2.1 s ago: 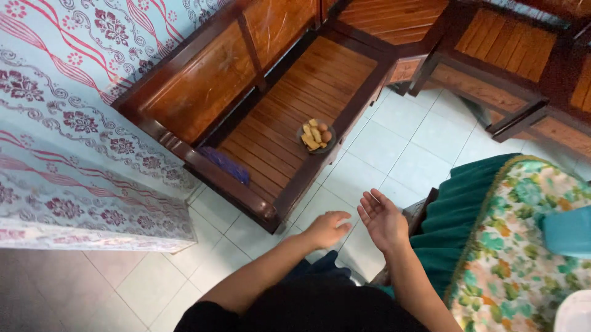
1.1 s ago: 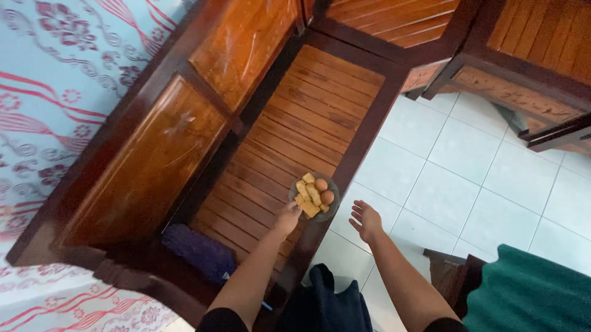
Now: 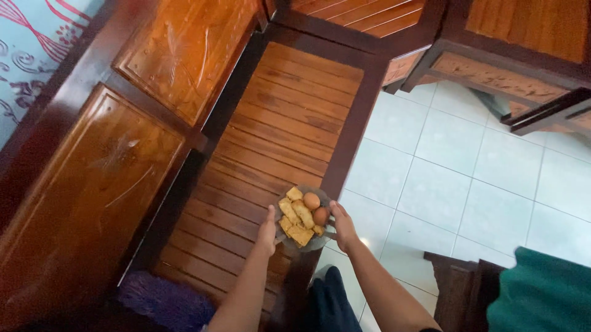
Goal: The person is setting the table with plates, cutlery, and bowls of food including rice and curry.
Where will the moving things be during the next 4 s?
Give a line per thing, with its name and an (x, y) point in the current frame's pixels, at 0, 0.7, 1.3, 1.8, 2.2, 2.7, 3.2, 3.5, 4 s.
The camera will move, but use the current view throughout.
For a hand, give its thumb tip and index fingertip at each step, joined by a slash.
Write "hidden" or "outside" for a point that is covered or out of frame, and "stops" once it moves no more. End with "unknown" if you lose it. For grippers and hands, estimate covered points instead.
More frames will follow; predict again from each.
glass plate of fried food and eggs: (304, 219) outside outside hidden hidden hidden hidden hidden hidden
rectangular fried tempeh slice: (299, 235) outside outside hidden hidden hidden hidden hidden hidden
left hand: (271, 206)/(276, 212) outside outside unknown
right hand: (333, 203)/(333, 202) outside outside unknown

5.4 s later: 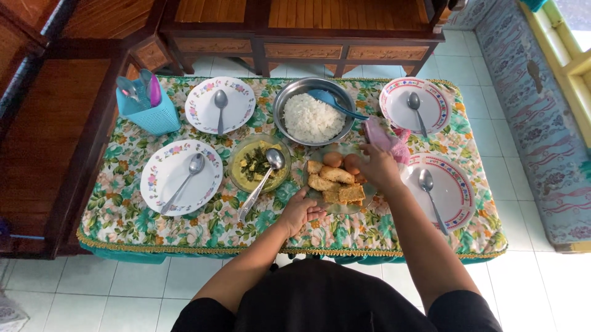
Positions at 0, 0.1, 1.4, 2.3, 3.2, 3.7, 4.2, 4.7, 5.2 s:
right hand: (355, 156)/(361, 145) (350, 161)/(360, 150) (351, 168)/(354, 144) (346, 171)/(349, 143) (357, 156)/(358, 138) (334, 178)/(334, 165) (348, 155)/(349, 155) (327, 176)/(328, 174) (354, 201)/(355, 180)

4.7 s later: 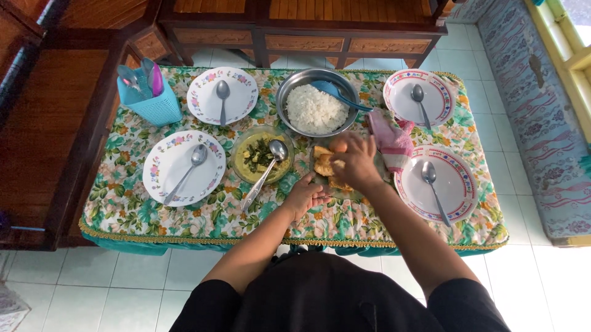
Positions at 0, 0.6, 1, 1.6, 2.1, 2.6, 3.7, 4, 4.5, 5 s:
pink striped cloth: (392, 141) (392, 141) (392, 141) (392, 141) (392, 141) (392, 141) (386, 127) (398, 126) (392, 175) (313, 199)
rectangular fried tempeh slice: (356, 179) (355, 178) (364, 170) (359, 173) (358, 172) (358, 170) (364, 174) stops
left hand: (320, 184)/(315, 172) (318, 184)/(322, 174) (319, 184)/(319, 172) (320, 185)/(323, 174) (320, 185)/(324, 174) (320, 185)/(323, 173) (325, 197)/(325, 190) (324, 202)/(323, 191) (315, 202)/(304, 188) (267, 203)/(279, 198)
right hand: (332, 166)/(332, 163) (358, 191)/(359, 170) (361, 182)/(373, 169) (354, 187)/(358, 164) (340, 194)/(343, 176) (346, 183)/(349, 162) (401, 132)/(408, 124) (416, 135)/(424, 127) (413, 186)/(415, 179) (337, 211)/(340, 200)

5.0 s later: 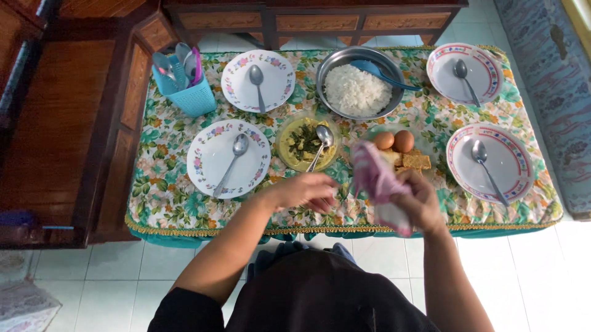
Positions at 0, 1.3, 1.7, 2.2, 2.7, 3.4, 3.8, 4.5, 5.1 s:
pink striped cloth: (379, 184) (353, 202) (353, 202) (343, 181) (342, 180) (327, 193) (321, 198) (339, 192) (364, 190)
left hand: (330, 191)/(335, 185) (294, 167)/(296, 166) (297, 174)/(300, 177) (298, 169)/(300, 169) (276, 171)/(276, 161) (210, 152)/(200, 133) (202, 153)/(194, 137) (180, 148)/(190, 140) (203, 129)/(205, 125)
right hand: (400, 195)/(401, 183) (428, 178)/(426, 171) (386, 195)/(394, 180) (340, 194)/(344, 178) (337, 191)/(342, 176) (318, 198)/(326, 186) (317, 199)/(323, 186) (335, 188)/(344, 173) (363, 184)/(377, 178)

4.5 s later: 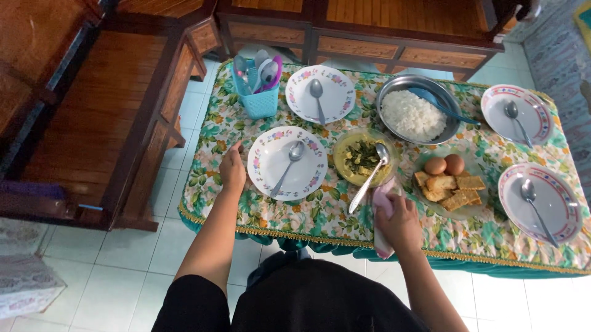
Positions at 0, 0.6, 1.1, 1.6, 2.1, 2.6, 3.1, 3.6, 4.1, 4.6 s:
pink striped cloth: (383, 212) (410, 214) (327, 188) (319, 181) (315, 181) (291, 165) (288, 158) (284, 149) (275, 149) (259, 143)
long metal serving spoon: (370, 176) (370, 176) (370, 176) (370, 176) (370, 176) (370, 176) (370, 176) (361, 173) (378, 168) (370, 158)
metal tablespoon: hidden hidden hidden hidden (246, 55) (235, 96) (262, 183) (266, 182) (259, 181) (245, 177)
left hand: (232, 147)/(240, 141) (253, 133)/(254, 129) (230, 81)/(229, 75) (253, 66)/(255, 47) (248, 50)/(248, 47) (249, 71)/(254, 67) (291, 131)/(307, 143) (284, 115)/(299, 126) (273, 116)/(288, 125) (254, 110)/(268, 117)
right hand: (382, 207)/(392, 194) (414, 207)/(426, 203) (331, 185)/(341, 175) (325, 177)/(333, 164) (323, 177)/(320, 159) (298, 162)/(296, 146) (299, 150)/(305, 136) (364, 181)/(374, 172) (391, 173)/(395, 165) (311, 185)/(316, 184)

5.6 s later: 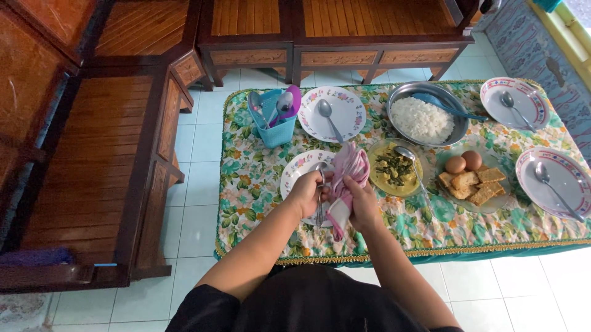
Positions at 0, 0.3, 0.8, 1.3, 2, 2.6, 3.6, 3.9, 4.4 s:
pink striped cloth: (346, 184) (360, 184) (412, 186) (436, 196) (360, 168) (326, 159) (326, 154) (324, 159) (326, 160)
metal tablespoon: (320, 196) (328, 193) (379, 211) (417, 213) (349, 185) (318, 188) (319, 178) stops
left hand: (323, 175)/(332, 177) (334, 173)/(342, 171) (395, 202)/(405, 187) (420, 216)/(425, 216) (348, 190)/(357, 182) (323, 183)/(332, 181) stops
right hand: (346, 178)/(337, 175) (361, 179)/(358, 170) (408, 194)/(423, 169) (435, 209)/(444, 189) (360, 182)/(370, 157) (330, 169)/(337, 150) (328, 161)/(332, 145) (327, 167)/(331, 150) (329, 168)/(332, 150)

